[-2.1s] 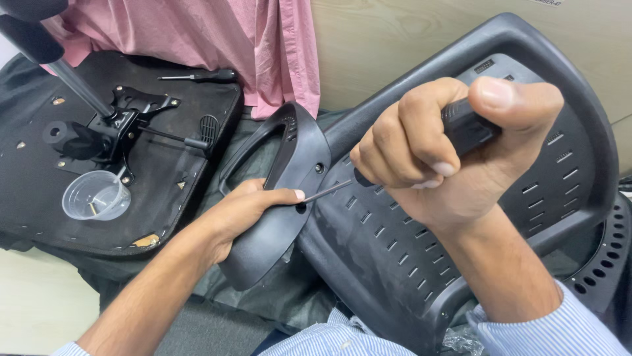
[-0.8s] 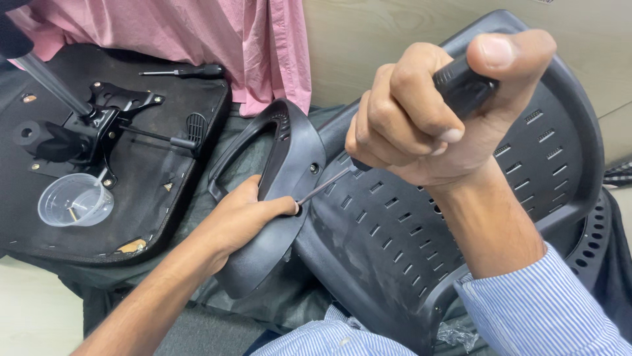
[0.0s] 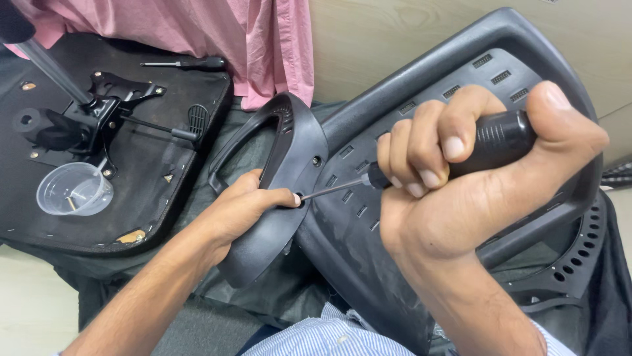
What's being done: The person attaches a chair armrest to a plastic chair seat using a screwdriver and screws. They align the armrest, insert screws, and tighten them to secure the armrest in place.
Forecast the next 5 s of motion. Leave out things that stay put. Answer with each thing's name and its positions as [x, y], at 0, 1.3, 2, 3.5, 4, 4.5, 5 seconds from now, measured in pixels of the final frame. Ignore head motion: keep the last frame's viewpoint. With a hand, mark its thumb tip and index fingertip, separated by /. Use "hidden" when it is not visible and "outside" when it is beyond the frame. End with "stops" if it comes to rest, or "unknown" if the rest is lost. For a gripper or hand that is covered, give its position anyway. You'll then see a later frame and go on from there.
large black-handled screwdriver: [425, 160] [422, 190] [385, 157] [403, 154] [400, 197] [407, 177] [400, 172]
left hand: [297, 194]/[287, 188] [295, 193]/[288, 190] [294, 192]/[272, 129] [297, 182]/[285, 180] [299, 185]/[278, 181] [301, 186]/[279, 178] [297, 204]/[284, 180]
right hand: [553, 112]/[458, 184] [544, 152]/[465, 224] [359, 136]/[397, 177] [483, 116]/[442, 167] [474, 144]/[425, 220] [499, 114]/[430, 195] [534, 164]/[418, 201]

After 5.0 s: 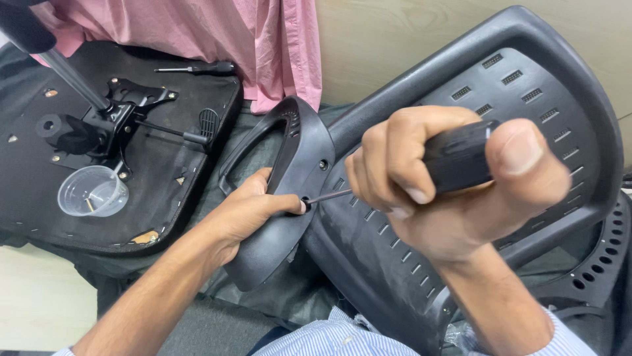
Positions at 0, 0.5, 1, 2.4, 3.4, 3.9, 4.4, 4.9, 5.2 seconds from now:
large black-handled screwdriver: [405, 174] [400, 173] [406, 157] [404, 140] [415, 197] [432, 157] [423, 152] [200, 90] [157, 192]
left hand: [304, 205]/[292, 181] [311, 214]/[293, 183] [319, 209]/[288, 180] [322, 206]/[288, 182] [326, 210]/[309, 182] [298, 188]/[282, 154] [428, 170]/[417, 137] [205, 76]/[230, 70] [171, 186]/[151, 176]
right hand: [536, 168]/[423, 204] [383, 126]/[399, 182] [381, 130]/[421, 170] [390, 91]/[413, 153] [311, 182]/[339, 211] [343, 147]/[360, 191] [329, 179]/[313, 153] [277, 194]/[276, 175] [274, 199]/[274, 182]

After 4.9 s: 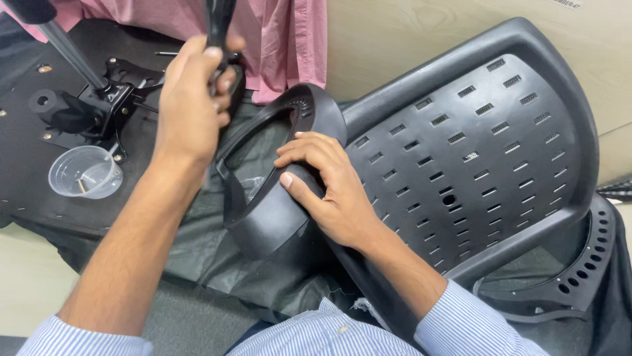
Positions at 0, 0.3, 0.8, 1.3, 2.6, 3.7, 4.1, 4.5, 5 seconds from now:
large black-handled screwdriver: [214, 64] [155, 176] [150, 161] stops
black plastic loop armrest: [281, 173] [279, 173] [274, 175] [273, 174] [276, 163] [280, 163] [283, 159] [280, 158] [243, 166]
black slotted plastic chair back: [460, 173] [460, 173] [460, 173] [460, 173] [460, 173] [459, 165] [452, 157] [449, 158] [448, 129]
left hand: [212, 56]/[237, 52] [167, 171]/[146, 160] [132, 166]/[138, 158] [107, 170]/[98, 165] [332, 137]/[340, 118] [325, 149]/[302, 129] [325, 138]/[326, 99] [332, 163]/[327, 95] [293, 151]/[246, 86]
right hand: [282, 181]/[281, 162] [278, 186]/[278, 169] [271, 190]/[271, 174] [270, 190]/[269, 173] [352, 136]/[349, 115] [532, 260]/[528, 255] [518, 254]/[509, 248] [530, 240]/[517, 230] [572, 174]/[556, 167]

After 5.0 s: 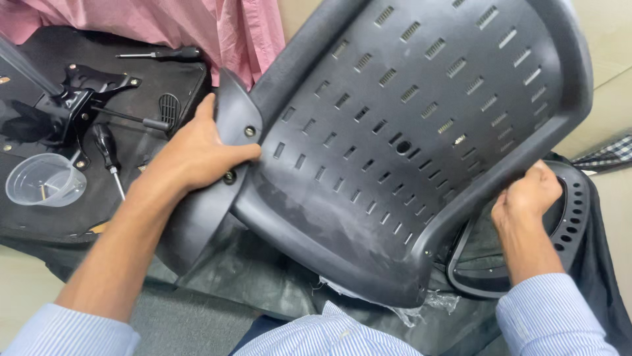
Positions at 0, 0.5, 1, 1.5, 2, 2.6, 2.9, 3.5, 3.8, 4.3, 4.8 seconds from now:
black plastic loop armrest: [207, 173] [154, 156] [158, 144] [167, 128] [147, 106] [179, 77] [151, 93] [149, 77] [153, 73] [158, 69] [155, 65]
black slotted plastic chair back: [407, 124] [370, 94] [366, 96] [360, 54] [341, 54] [344, 63] [333, 65] [322, 63] [317, 51] [319, 53] [318, 47]
black plastic loop armrest: [528, 235] [528, 235] [528, 235] [528, 235] [528, 235] [528, 235] [528, 235] [528, 235] [502, 198] [485, 180] [470, 195]
left hand: [254, 154]/[206, 95] [198, 123]/[186, 96] [203, 116]/[185, 92] [204, 86]/[199, 58] [156, 52]/[175, 67] [199, 65]/[193, 60] [328, 218]/[305, 198] [361, 176]/[375, 165] [359, 165]/[376, 156] [360, 157]/[378, 150] [363, 149]/[383, 136]
right hand: [533, 159]/[518, 153] [507, 114]/[487, 104] [460, 151]/[448, 143] [531, 51]/[498, 45] [491, 98]/[479, 79] [446, 101]/[432, 97] [453, 91]/[438, 87] [491, 92]/[474, 105] [456, 181]/[474, 186] [457, 159]/[463, 163] [479, 191]/[483, 193]

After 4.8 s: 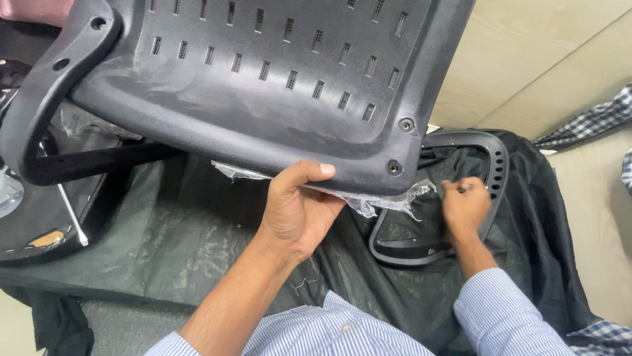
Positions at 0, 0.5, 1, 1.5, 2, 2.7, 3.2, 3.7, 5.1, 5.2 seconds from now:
black plastic loop armrest: [54, 89] [68, 90] [69, 88] [54, 93] [21, 82] [26, 86] [13, 79] [11, 67] [40, 51] [43, 50]
black slotted plastic chair back: [267, 54] [270, 61] [268, 62] [258, 61] [231, 51] [245, 58] [243, 59] [249, 53] [232, 55] [232, 53]
black plastic loop armrest: [441, 198] [447, 198] [471, 170] [453, 140] [427, 175] [397, 173] [392, 169] [388, 176] [367, 172] [368, 170]
left hand: [325, 167]/[347, 149] [330, 166]/[349, 147] [328, 170]/[347, 148] [315, 163]/[336, 143] [290, 145]/[313, 124] [301, 157]/[333, 139] [318, 151]/[344, 135] [377, 172]/[378, 145] [362, 154]/[370, 148] [363, 151]/[370, 144]
right hand: [451, 188]/[455, 189] [463, 235]/[477, 254] [510, 202]/[500, 207] [437, 134]/[430, 140] [484, 94]/[459, 109] [461, 72]/[405, 84] [461, 70]/[399, 79] [466, 77]/[411, 83] [423, 82]/[404, 78] [407, 85]/[394, 73]

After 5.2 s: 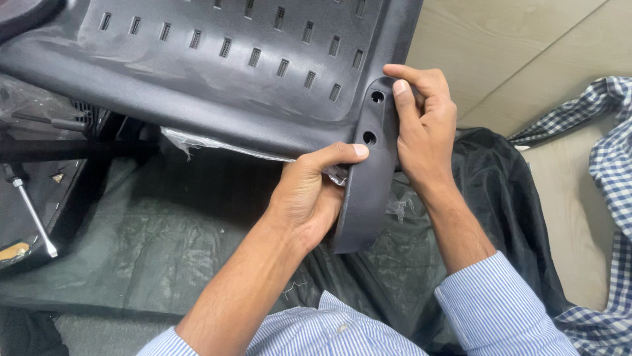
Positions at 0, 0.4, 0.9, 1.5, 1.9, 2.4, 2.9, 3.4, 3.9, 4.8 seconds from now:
black plastic loop armrest: [20, 38] [7, 25] outside [2, 28] [4, 30] [7, 30] [15, 33] [24, 31] [25, 36] outside
small brass screw: hidden [385, 80] [375, 93] [373, 95] [374, 96] [377, 99] [380, 99] [384, 92] [386, 95] [385, 99]
left hand: [359, 148]/[365, 141] [356, 135]/[366, 130] [351, 135]/[361, 129] [349, 137]/[363, 133] [349, 145]/[367, 134] [350, 149]/[368, 137] [359, 138]/[374, 136] [363, 139]/[376, 134] [369, 146]/[377, 145] [371, 153]/[370, 147]
right hand: [400, 83]/[387, 71] [381, 86]/[385, 73] [379, 90]/[384, 77] [382, 96]/[377, 82] [379, 94]/[388, 82] [384, 102]/[406, 74] [389, 97]/[409, 72] [391, 89]/[417, 65] [398, 95]/[370, 102] [399, 99]/[367, 107]

